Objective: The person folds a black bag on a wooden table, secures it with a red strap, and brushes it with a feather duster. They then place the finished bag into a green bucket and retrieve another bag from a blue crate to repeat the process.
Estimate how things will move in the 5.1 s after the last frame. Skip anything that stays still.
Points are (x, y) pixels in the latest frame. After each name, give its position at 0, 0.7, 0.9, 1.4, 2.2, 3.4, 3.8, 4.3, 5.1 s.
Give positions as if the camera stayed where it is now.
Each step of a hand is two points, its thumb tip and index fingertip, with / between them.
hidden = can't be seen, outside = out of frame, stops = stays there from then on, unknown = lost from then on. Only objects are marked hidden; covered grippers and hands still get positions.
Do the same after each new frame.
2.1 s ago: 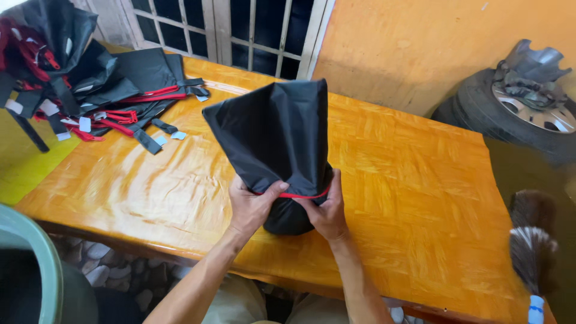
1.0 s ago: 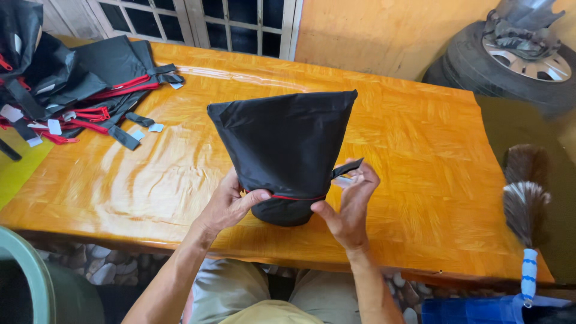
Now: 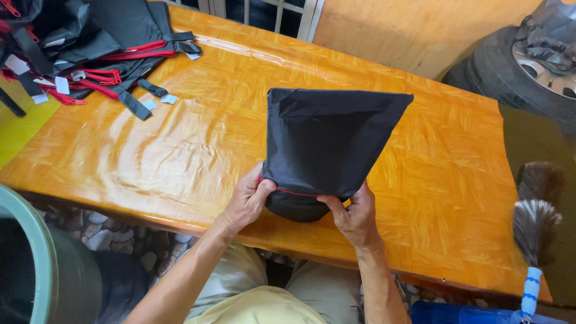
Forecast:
black pouch with red zipper: (326, 142) (316, 158) (315, 149) (316, 160) (317, 165) (314, 135) (312, 135) stops
folded black fabric bundle: (297, 207) (297, 217) (298, 213) (299, 212) (296, 215) (303, 188) (300, 182) stops
left hand: (273, 183)/(282, 182) (301, 216)/(296, 170) (298, 211)/(293, 174) (295, 212)/(290, 191) (291, 199)/(286, 177) (286, 167)/(272, 154) (297, 206)/(279, 158) (282, 212)/(276, 163) (287, 203)/(279, 166)
right hand: (327, 202)/(341, 180) (314, 219)/(332, 187) (312, 215)/(325, 198) (307, 214)/(319, 197) (309, 212)/(334, 191) (328, 178)/(345, 174) (305, 211)/(336, 177) (302, 215)/(333, 178) (303, 212)/(329, 183)

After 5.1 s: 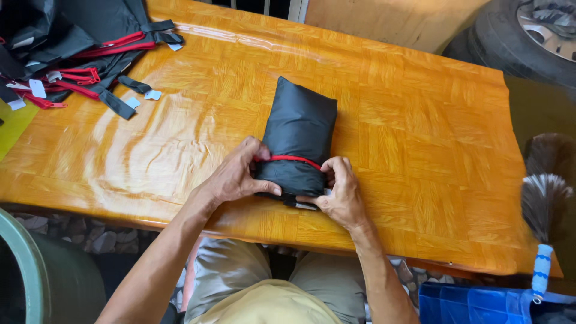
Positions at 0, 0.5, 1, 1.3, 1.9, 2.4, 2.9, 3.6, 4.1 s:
black pouch with red zipper: (300, 126) (306, 123) (306, 127) (311, 139) (306, 135) (296, 132) (292, 139) (295, 138) (297, 142)
folded black fabric bundle: (291, 179) (293, 178) (314, 179) (304, 191) (294, 191) (286, 181) (285, 189) (289, 189) (289, 193)
left hand: (280, 199)/(270, 160) (291, 196)/(282, 160) (333, 204)/(330, 148) (317, 213)/(317, 165) (298, 214)/(293, 179) (273, 204)/(263, 161) (271, 194)/(254, 175) (272, 211)/(262, 179) (268, 200)/(262, 186)
right hand: (299, 206)/(325, 174) (289, 195)/(311, 170) (300, 204)/(327, 177) (331, 220)/(353, 186) (291, 212)/(315, 189) (294, 205)/(325, 179) (301, 193)/(323, 191) (295, 199)/(313, 183) (301, 198)/(316, 193)

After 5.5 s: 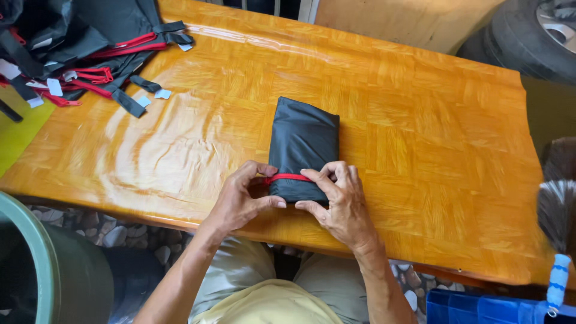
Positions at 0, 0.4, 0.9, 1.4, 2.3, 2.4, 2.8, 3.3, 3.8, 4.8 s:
black pouch with red zipper: (304, 144) (302, 143) (298, 140) (302, 139) (309, 142) (307, 147) (311, 140) (321, 156) (337, 153) (336, 151)
folded black fabric bundle: (293, 192) (292, 191) (293, 188) (281, 188) (301, 187) (301, 189) (290, 183) (292, 190) (317, 198) (331, 196)
left hand: (287, 207)/(277, 178) (286, 204)/(277, 185) (280, 191)/(269, 184) (276, 189)/(267, 186) (287, 188)/(285, 166) (292, 193)/(283, 161) (301, 201)/(292, 194) (266, 175)/(279, 160) (296, 193)/(303, 185) (311, 197)/(309, 185)
right hand: (298, 208)/(303, 177) (295, 198)/(301, 188) (289, 196)/(304, 188) (280, 171)/(283, 142) (318, 182)/(326, 175) (322, 185)/(335, 168) (305, 186)/(339, 137) (310, 206)/(327, 184) (306, 207)/(331, 175) (349, 197)/(374, 170)

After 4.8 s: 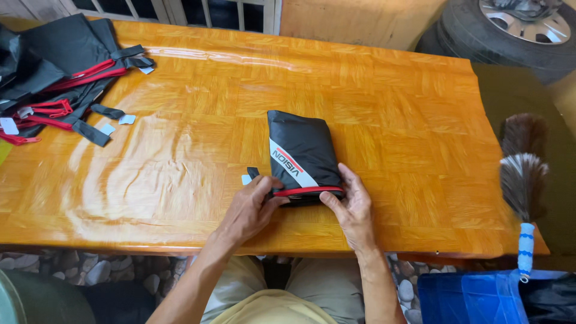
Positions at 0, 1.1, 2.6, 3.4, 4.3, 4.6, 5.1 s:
black pouch with red zipper: (303, 155) (298, 146) (287, 150) (285, 146) (282, 141) (283, 137) (283, 136)
left hand: (286, 202)/(282, 191) (295, 189)/(283, 181) (266, 189)/(259, 194) (256, 188)/(255, 184) (251, 179)/(254, 179) (256, 192)/(242, 172) (295, 168)/(302, 164)
right hand: (321, 198)/(342, 168) (324, 197)/(327, 200) (282, 138)/(288, 118) (264, 194)/(267, 170) (283, 174)/(282, 153) (283, 185)/(304, 146) (303, 169)/(325, 148)

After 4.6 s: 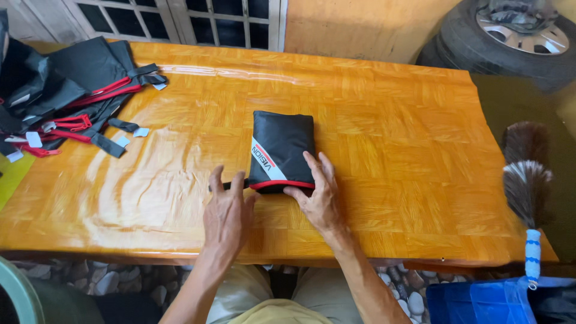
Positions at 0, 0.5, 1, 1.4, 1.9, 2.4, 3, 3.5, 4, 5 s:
black pouch with red zipper: (283, 150) (282, 149) (262, 160) (257, 159) (255, 154) (259, 153) (260, 147) (259, 147) (255, 144) (244, 146)
left hand: (257, 203)/(244, 184) (295, 179)/(301, 175) (242, 209)/(239, 180) (235, 210)/(236, 199) (236, 203)/(235, 199) (232, 202)/(230, 200) (256, 186)/(254, 186) (254, 179)/(255, 181) (258, 181)/(257, 171) (256, 163)/(247, 136)
right hand: (283, 196)/(303, 158) (302, 180)/(323, 159) (251, 206)/(251, 191) (243, 205)/(238, 188) (241, 199)/(235, 176) (250, 189)/(239, 175) (262, 187)/(267, 154) (264, 181)/(264, 158) (269, 180)/(285, 148) (235, 150)/(253, 132)

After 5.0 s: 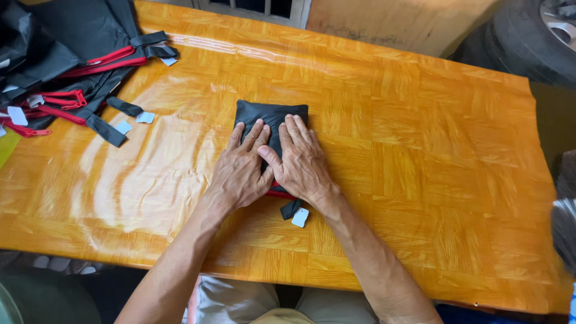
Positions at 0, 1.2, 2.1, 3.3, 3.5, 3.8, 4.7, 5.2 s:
black pouch with red zipper: (270, 147) (275, 163) (283, 159) (276, 169) (279, 167) (274, 170) (269, 170) (306, 181)
left hand: (283, 168)/(274, 133) (298, 199)/(287, 153) (308, 209)/(304, 208) (290, 208)/(294, 208) (296, 213)/(299, 213) (293, 217)/(297, 216) (276, 189)/(275, 139) (318, 196)/(313, 146)
right hand: (261, 154)/(282, 130) (298, 209)/(302, 152) (297, 198)/(296, 161) (294, 198)/(290, 167) (301, 198)/(292, 163) (302, 198)/(290, 168) (267, 154)/(284, 130) (297, 160)/(319, 138)

